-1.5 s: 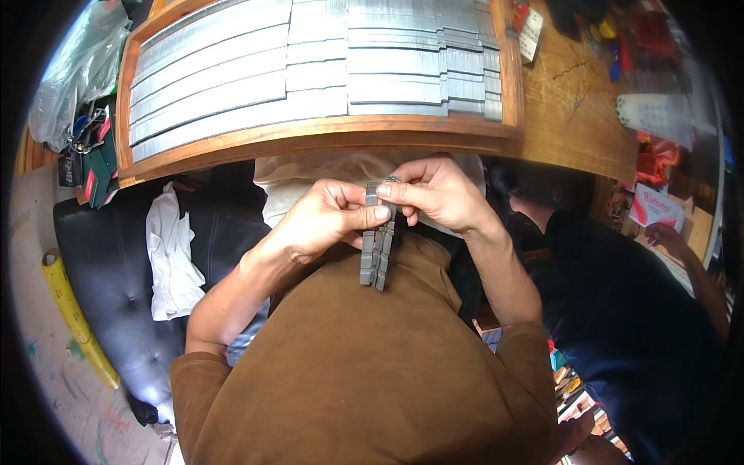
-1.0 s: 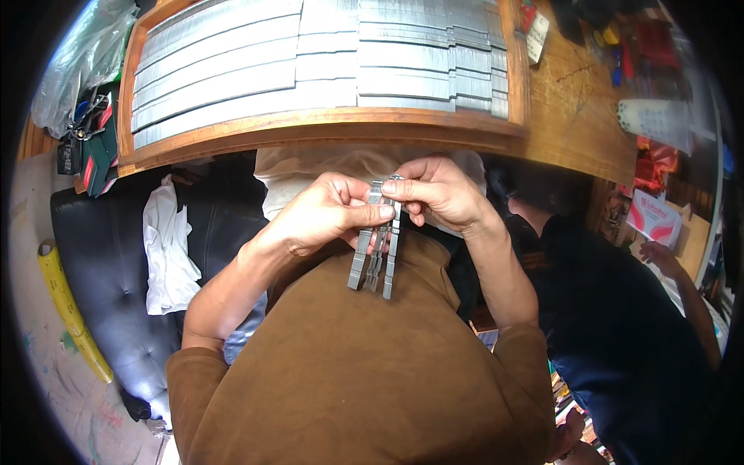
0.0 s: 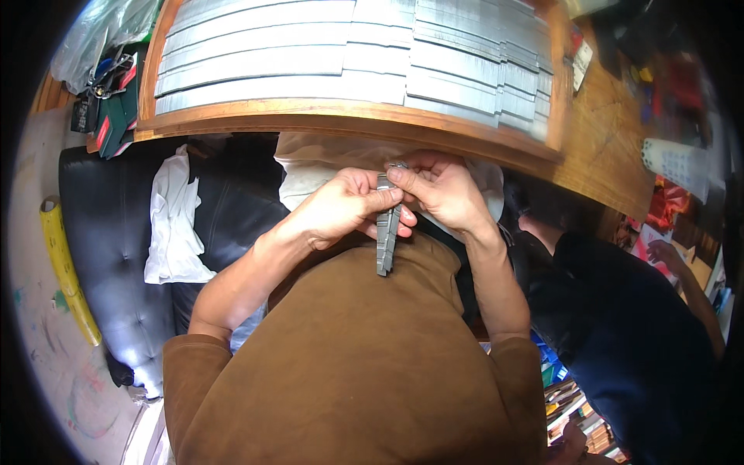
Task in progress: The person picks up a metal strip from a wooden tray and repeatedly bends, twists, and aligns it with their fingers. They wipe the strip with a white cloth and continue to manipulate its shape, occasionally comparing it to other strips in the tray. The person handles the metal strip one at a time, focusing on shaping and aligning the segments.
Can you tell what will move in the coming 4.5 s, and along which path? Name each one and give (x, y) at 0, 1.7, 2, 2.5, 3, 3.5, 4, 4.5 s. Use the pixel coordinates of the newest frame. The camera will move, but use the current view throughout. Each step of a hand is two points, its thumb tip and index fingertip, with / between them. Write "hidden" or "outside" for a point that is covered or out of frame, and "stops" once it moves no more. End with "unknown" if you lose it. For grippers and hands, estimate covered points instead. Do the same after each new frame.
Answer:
stack of gray metal strips: (387, 223) (373, 197) (380, 200) (398, 205) stops
left hand: (400, 186)/(408, 202) (374, 160)/(385, 166) (381, 165)/(393, 167) (411, 181)/(419, 177) (411, 187)/(425, 174) (416, 181)/(420, 180) stops
right hand: (391, 172)/(391, 169) (394, 234)/(392, 225) (396, 261)/(392, 246) (393, 276)/(390, 262) (388, 279)/(387, 259) (380, 273)/(381, 261) (380, 273)/(376, 255) (376, 271)/(372, 261)

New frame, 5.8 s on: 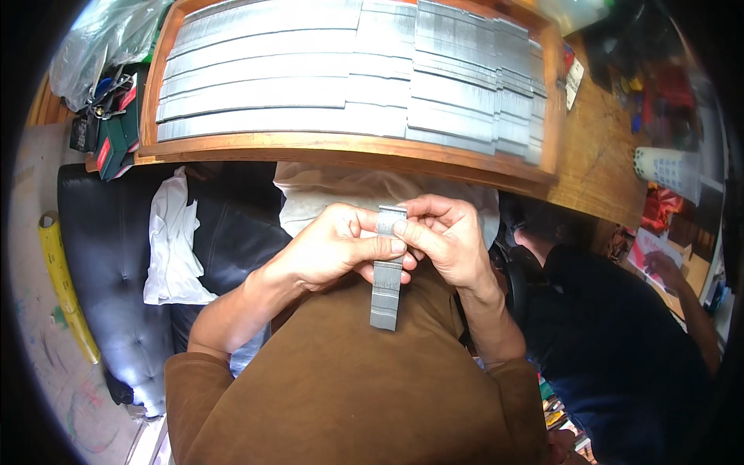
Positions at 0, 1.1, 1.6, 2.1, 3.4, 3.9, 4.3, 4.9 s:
stack of gray metal strips: (388, 267) (387, 267) (387, 267) (387, 265) (399, 260) (401, 270) (401, 270) (392, 238)
left hand: (403, 243)/(412, 243) (401, 240)/(412, 241) (403, 238)/(414, 239) (403, 242)/(413, 243) (420, 240)/(423, 240) (422, 248)/(424, 251) (420, 248)/(426, 249) (402, 212)/(404, 211)
right hand: (400, 224)/(393, 214) (401, 221)/(402, 208) (402, 220)/(405, 207) (403, 215)/(397, 217) (551, 199)/(532, 221) (428, 215)/(427, 234) (424, 209)/(429, 229) (423, 255)/(428, 232)

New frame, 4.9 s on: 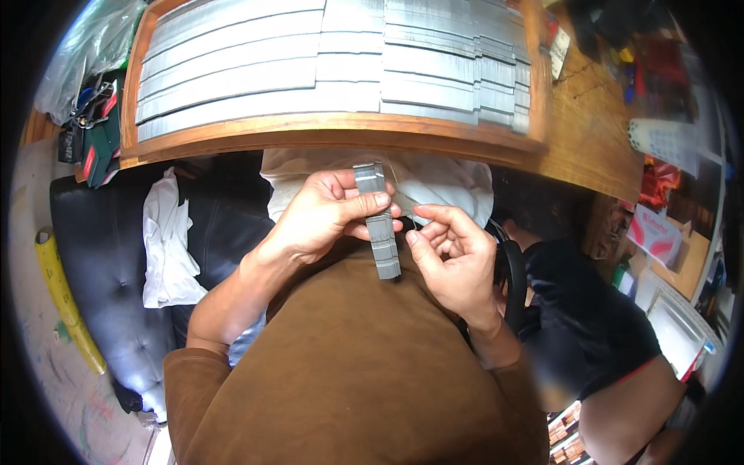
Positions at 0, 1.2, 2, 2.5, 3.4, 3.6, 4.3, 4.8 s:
stack of gray metal strips: (379, 221) (387, 213) (382, 240) (384, 249) (381, 222) (380, 228) (379, 234) (379, 235)
left hand: (387, 193)/(389, 192) (400, 186)/(405, 181) (395, 213)/(399, 211) (397, 226)/(406, 223) (392, 190)/(401, 190) (391, 195)/(400, 196) (391, 203)/(400, 203) (390, 204)/(402, 203)
right hand: (413, 236)/(416, 213) (374, 285)/(374, 269) (418, 231)/(414, 223) (399, 208)/(397, 184) (397, 177)/(392, 165) (398, 184)/(393, 169) stops

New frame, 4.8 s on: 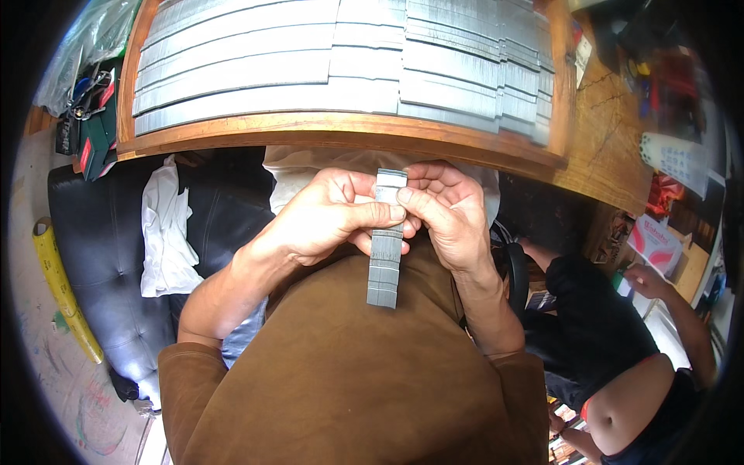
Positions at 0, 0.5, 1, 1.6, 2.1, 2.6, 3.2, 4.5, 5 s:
stack of gray metal strips: (386, 238) (387, 239) (388, 241) (380, 241) (379, 245) (384, 246) (370, 238) (382, 254) (386, 258)
left hand: (400, 208)/(411, 207) (401, 207)/(412, 207) (402, 211)/(413, 210) (393, 225)/(407, 216) (394, 226)/(405, 220) (401, 226)/(412, 223) (387, 219)/(388, 220) (395, 233)/(404, 229) (396, 236)/(407, 233)
right hand: (405, 191)/(404, 173) (405, 191)/(404, 173) (406, 195)/(407, 176) (400, 202)/(397, 196) (399, 200)/(396, 200) (412, 197)/(401, 198) (486, 216)/(475, 219) (388, 214)/(386, 202) (386, 214)/(378, 206)

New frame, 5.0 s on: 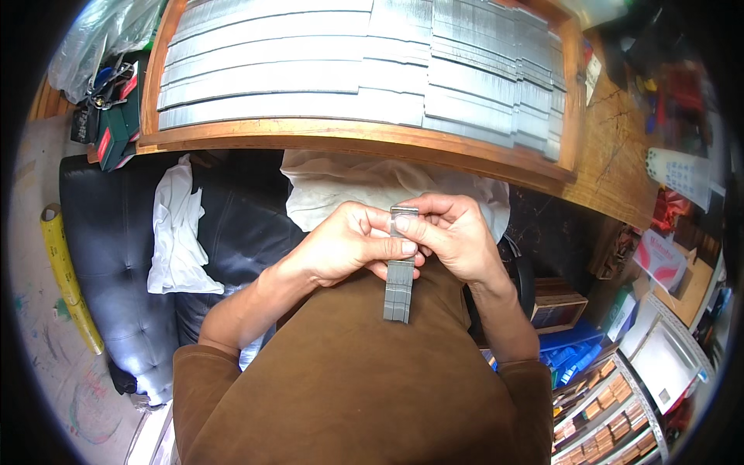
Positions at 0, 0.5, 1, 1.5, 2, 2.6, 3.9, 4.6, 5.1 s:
stack of gray metal strips: (401, 264) (403, 265) (388, 265) (387, 264) (389, 264) (401, 279) (406, 277) (417, 288) (417, 290)
left hand: (412, 243)/(422, 240) (409, 239)/(423, 238) (392, 235)/(408, 235) (389, 233)/(408, 233) (390, 233)/(408, 232) (402, 256)/(417, 256) (403, 253)/(414, 254) (603, 203)/(588, 201) (484, 236)/(478, 203)
right hand: (403, 221)/(395, 213) (399, 217)/(395, 210) (385, 214)/(379, 203) (386, 213)/(380, 198) (387, 212)/(382, 199) (399, 231)/(392, 226) (404, 226)/(400, 229) (426, 240)/(416, 243) (428, 240)/(418, 240)

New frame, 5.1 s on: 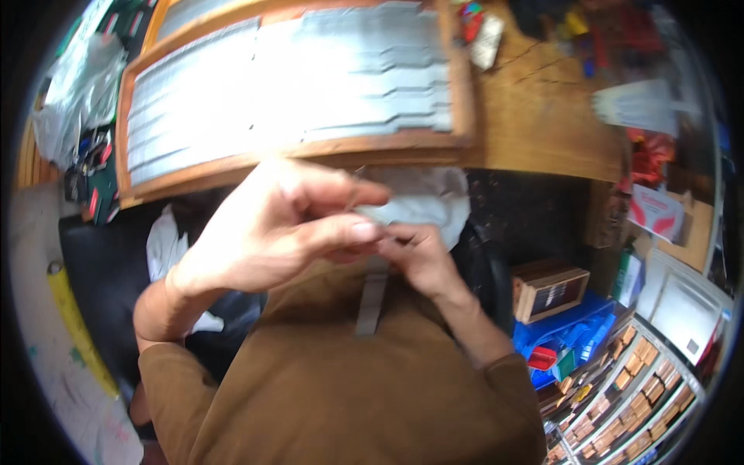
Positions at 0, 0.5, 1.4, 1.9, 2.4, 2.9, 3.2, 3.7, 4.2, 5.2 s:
stack of gray metal strips: (373, 291) (359, 281) (354, 224) (350, 223) (345, 228) (331, 249) (324, 259) (314, 265) (304, 271) (310, 272)
left hand: (379, 220)/(385, 193) (358, 256)/(367, 260) (356, 203)/(366, 201) (355, 204)/(361, 205) (349, 203)/(357, 203) (337, 221)/(350, 221) (328, 237)/(341, 237) (316, 242)/(330, 239) (299, 245)/(315, 238) (305, 242)/(323, 236)
right hand: (372, 241)/(367, 243) (355, 235)/(351, 234) (350, 298)/(349, 278) (342, 294)/(336, 277) (344, 297)/(338, 284) (362, 247)/(359, 234) (324, 224)/(316, 214) (306, 193)/(307, 223) (295, 228)/(290, 224) (302, 226)/(300, 217)

